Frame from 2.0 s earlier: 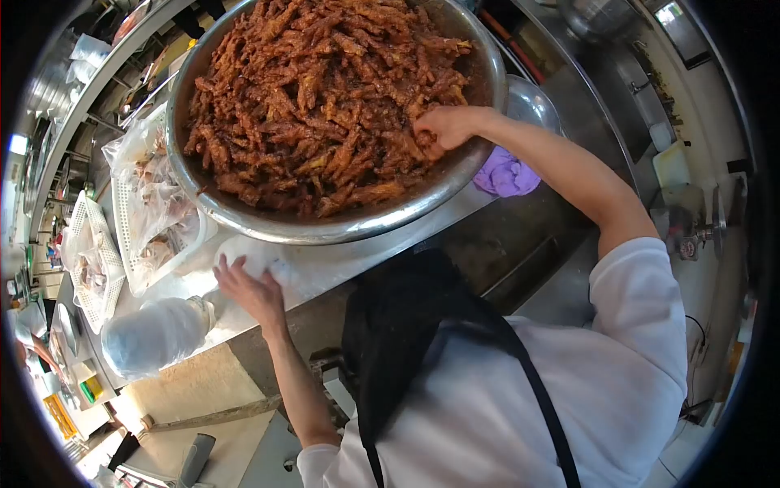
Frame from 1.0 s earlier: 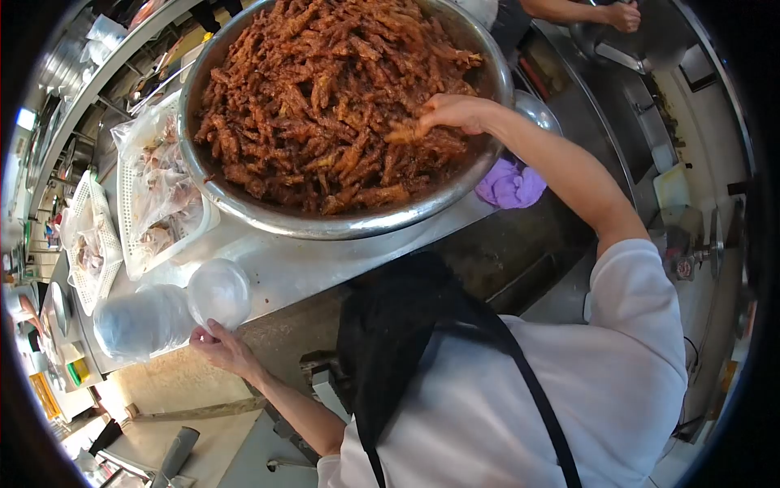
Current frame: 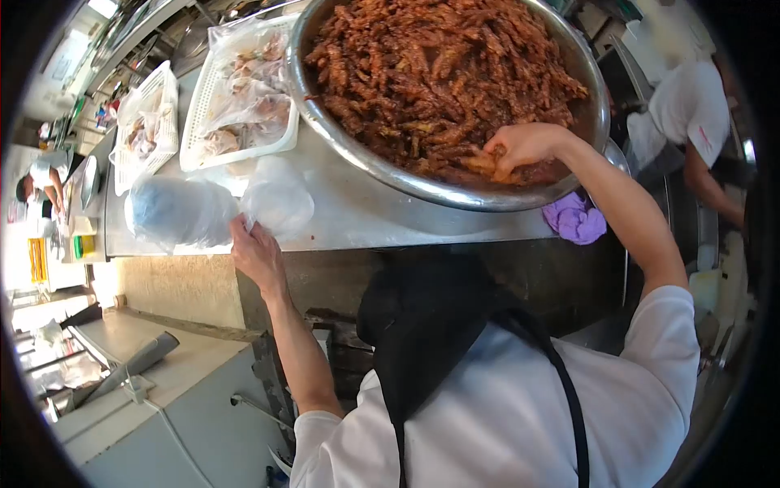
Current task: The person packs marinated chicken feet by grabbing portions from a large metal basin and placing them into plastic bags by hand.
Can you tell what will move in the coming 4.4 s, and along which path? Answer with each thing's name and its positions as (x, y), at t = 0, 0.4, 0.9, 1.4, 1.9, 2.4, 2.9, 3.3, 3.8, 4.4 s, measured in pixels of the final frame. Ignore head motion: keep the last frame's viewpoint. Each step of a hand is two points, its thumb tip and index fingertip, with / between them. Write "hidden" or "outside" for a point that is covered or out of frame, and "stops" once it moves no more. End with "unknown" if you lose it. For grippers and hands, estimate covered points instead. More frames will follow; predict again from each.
clear plastic bag: (278, 201) (275, 208) (278, 194) (287, 194) (223, 54) (245, 63) stops
clear plastic bag: hidden hidden hidden hidden (291, 190) (300, 206) (275, 222) (272, 221) (263, 228) (295, 208)
handful of chicken feet: (497, 163) (394, 170) (267, 195) (252, 202) (192, 76) hidden hidden hidden hidden hidden
handful of chicken feet: hidden hidden hidden hidden hidden hidden (517, 151) (524, 159) (501, 166) (501, 170)
left hand: (251, 221)/(250, 219) (241, 215)/(232, 212) (227, 217)/(226, 205) (283, 228)/(257, 215) (279, 223)/(259, 210) (334, 219)/(292, 213) (269, 228)/(264, 232) (264, 223)/(265, 230) (256, 211)/(254, 216) (270, 209)/(269, 207)
right hand: (504, 175)/(489, 155) (379, 155)/(371, 157) (246, 182)/(248, 193) (230, 171)/(228, 185) (231, 16)/(238, 18) (525, 162)/(516, 153) (528, 167)/(521, 158) (538, 171)/(531, 163) (509, 178)/(491, 153) (511, 180)/(499, 157)

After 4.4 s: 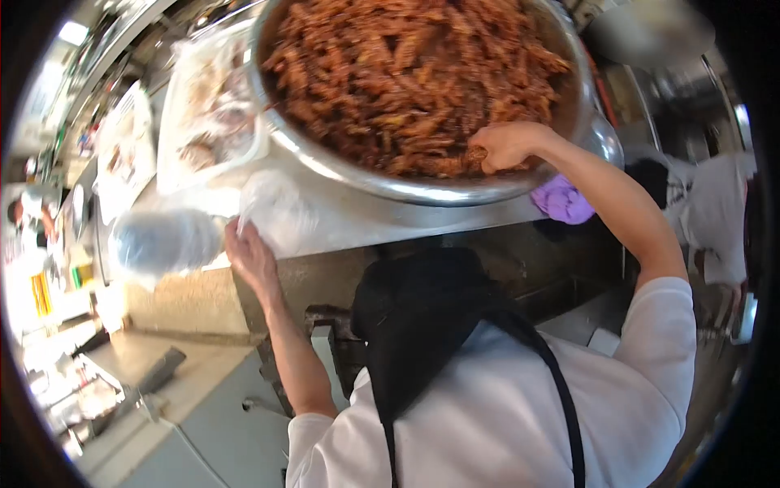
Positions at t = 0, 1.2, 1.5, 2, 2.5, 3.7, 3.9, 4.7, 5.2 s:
clear plastic bag: (278, 213) (229, 162) (197, 71) (216, 80) (216, 80) (216, 80) (216, 80) hidden hidden
clear plastic bag: hidden (290, 220) (264, 211) (290, 211) (287, 214) (278, 210) (269, 206) (187, 174) (233, 129)
handful of chicken feet: (478, 159) (205, 215) (169, 116) hidden hidden hidden hidden hidden hidden
handful of chicken feet: hidden hidden hidden hidden (502, 145) (412, 156) (328, 211) (203, 207) hidden
left hand: (245, 226)/(244, 223) (275, 239)/(270, 235) (273, 239)/(234, 230) (264, 227)/(254, 215) (279, 240)/(266, 228) (240, 224)/(236, 226) (232, 222)/(229, 224) (277, 233)/(260, 223) (283, 254)/(287, 235)
right hand: (489, 169)/(475, 144) (117, 149)/(121, 154) (193, 32)/(202, 39) (474, 157)/(458, 146) (513, 162)/(504, 149) (385, 151)/(391, 150) (292, 194)/(297, 209) (118, 121)/(121, 133) (445, 81)/(458, 89)

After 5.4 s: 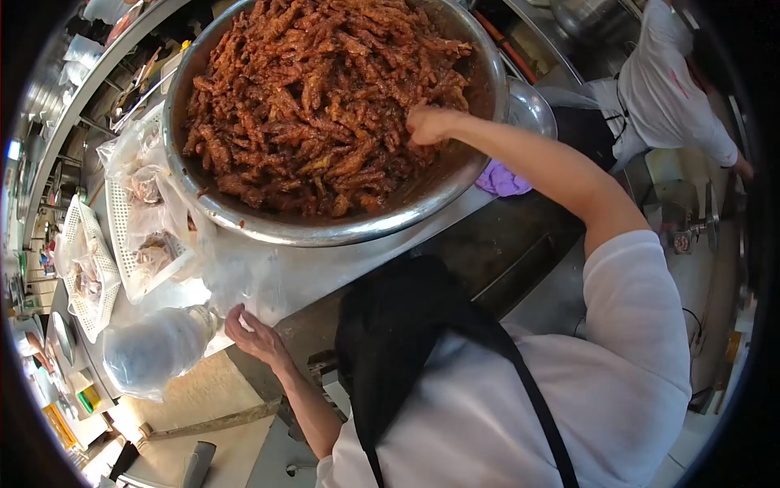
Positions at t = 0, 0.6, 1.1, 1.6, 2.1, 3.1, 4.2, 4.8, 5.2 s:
clear plastic bag: (246, 281) (243, 292) (252, 325) (230, 315) (242, 291) (106, 245) (143, 221) stops
handful of chicken feet: hidden hidden (395, 164) (381, 169) (372, 194) (150, 248) hidden hidden hidden
left hand: (248, 315)/(241, 308) (228, 301)/(227, 304) (229, 335)/(241, 340) (200, 332)/(214, 335) (213, 311)/(212, 305) (41, 308)/(41, 296) (84, 354)/(77, 356) (262, 235)/(291, 220) (258, 235)/(293, 222)
right hand: (416, 141)/(423, 134) (403, 180)/(403, 164) (419, 179)/(417, 174) (380, 180)/(355, 164) (368, 202)/(370, 193) (330, 187)/(329, 181) (507, 47)/(505, 49) (420, 88)/(420, 119) (365, 151)/(347, 165)

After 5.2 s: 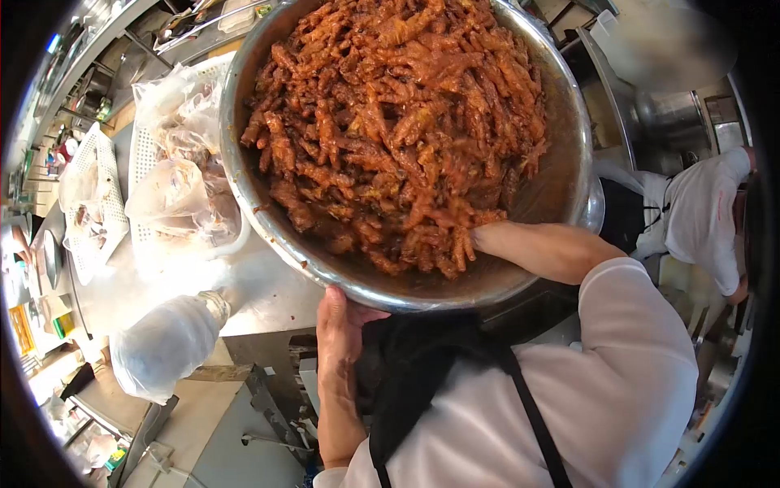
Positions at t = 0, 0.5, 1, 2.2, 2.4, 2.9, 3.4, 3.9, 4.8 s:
clear plastic bag: hidden hidden hidden hidden hidden (133, 387) (276, 281) (283, 288) (246, 301)
handful of chicken feet: hidden hidden hidden hidden (467, 184) (440, 229) (469, 215) (473, 228) (248, 318)
left hand: (327, 289)/(358, 273) (321, 284)/(352, 267) (323, 284)/(357, 272) (125, 441)/(113, 426) (127, 364)/(107, 354) (122, 471)/(100, 432) (242, 268)/(232, 264) (296, 330)/(287, 327) (228, 370)/(213, 355)
right hand: (435, 198)/(414, 206) (478, 119)/(454, 109) (415, 12)/(410, 21) (430, 250)/(426, 247) (464, 201)/(463, 201) (457, 237)/(446, 223) (452, 206)/(443, 204) (464, 185)/(439, 209) (227, 307)/(239, 317)

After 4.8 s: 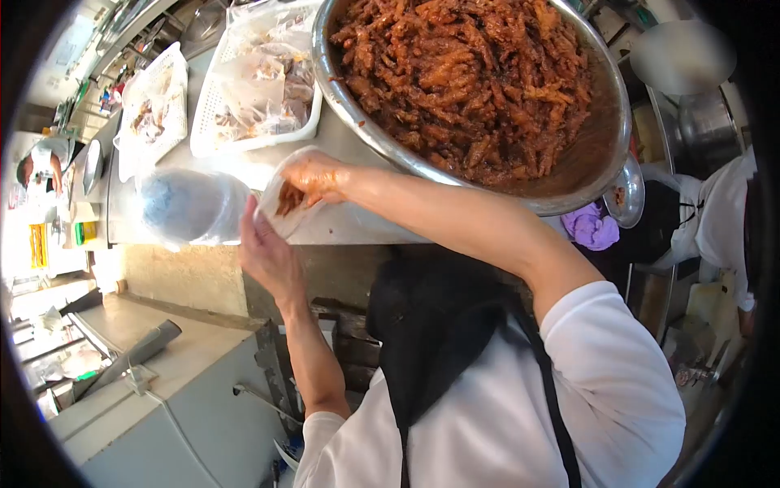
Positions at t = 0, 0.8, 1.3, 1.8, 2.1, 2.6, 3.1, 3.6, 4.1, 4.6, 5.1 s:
clear plastic bag: (292, 192) (268, 97) (264, 96) (264, 96) (264, 96) (264, 96) (264, 96) (264, 96) hidden hidden hidden
clear plastic bag: hidden hidden hidden (114, 282) (265, 258) (336, 176) (311, 171) (302, 185) (241, 86) (252, 105) (252, 105)
handful of chicken feet: (292, 195) (298, 88) hidden hidden hidden hidden hidden hidden hidden hidden hidden
handful of chicken feet: hidden hidden (539, 149) (497, 163) (501, 157) (483, 176) (422, 172) (306, 215) (229, 71) (230, 110) (230, 110)
left hand: (258, 214)/(248, 197) (303, 119)/(288, 113) (123, 212)/(104, 218) (68, 252)/(69, 245) (222, 205)/(224, 198) (369, 190)/(346, 181) (280, 192)/(279, 193) (256, 167)/(265, 166) (221, 103)/(224, 104) (116, 219)/(101, 221) (59, 253)/(58, 246)
right hand: (276, 177)/(283, 192) (531, 146)/(545, 145) (546, 165)/(554, 163) (522, 182)/(524, 171) (524, 175)/(518, 158) (504, 183)/(501, 178) (397, 166)/(401, 175) (277, 168)/(286, 180) (559, 153)/(558, 152) (556, 148)/(550, 142) (530, 172)/(531, 159)

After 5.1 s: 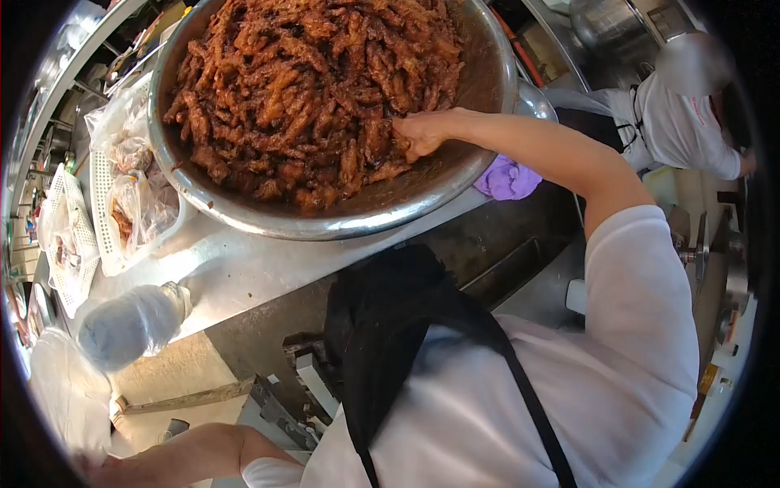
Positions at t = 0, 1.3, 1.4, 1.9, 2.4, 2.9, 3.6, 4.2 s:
clear plastic bag: (71, 393) (242, 276) (242, 278) (244, 280) (215, 293) (204, 290) (172, 315) (177, 335)
handful of chicken feet: hidden (421, 141) (423, 134) (416, 128) (393, 167) (311, 199) (176, 264) (171, 263)
right hand: (413, 158)/(410, 142) (420, 157)/(422, 149) (429, 150)/(426, 136) (418, 137)/(416, 130) (391, 181)/(392, 171) (275, 213)/(292, 214) (174, 264)/(178, 264) (223, 292)/(216, 287)

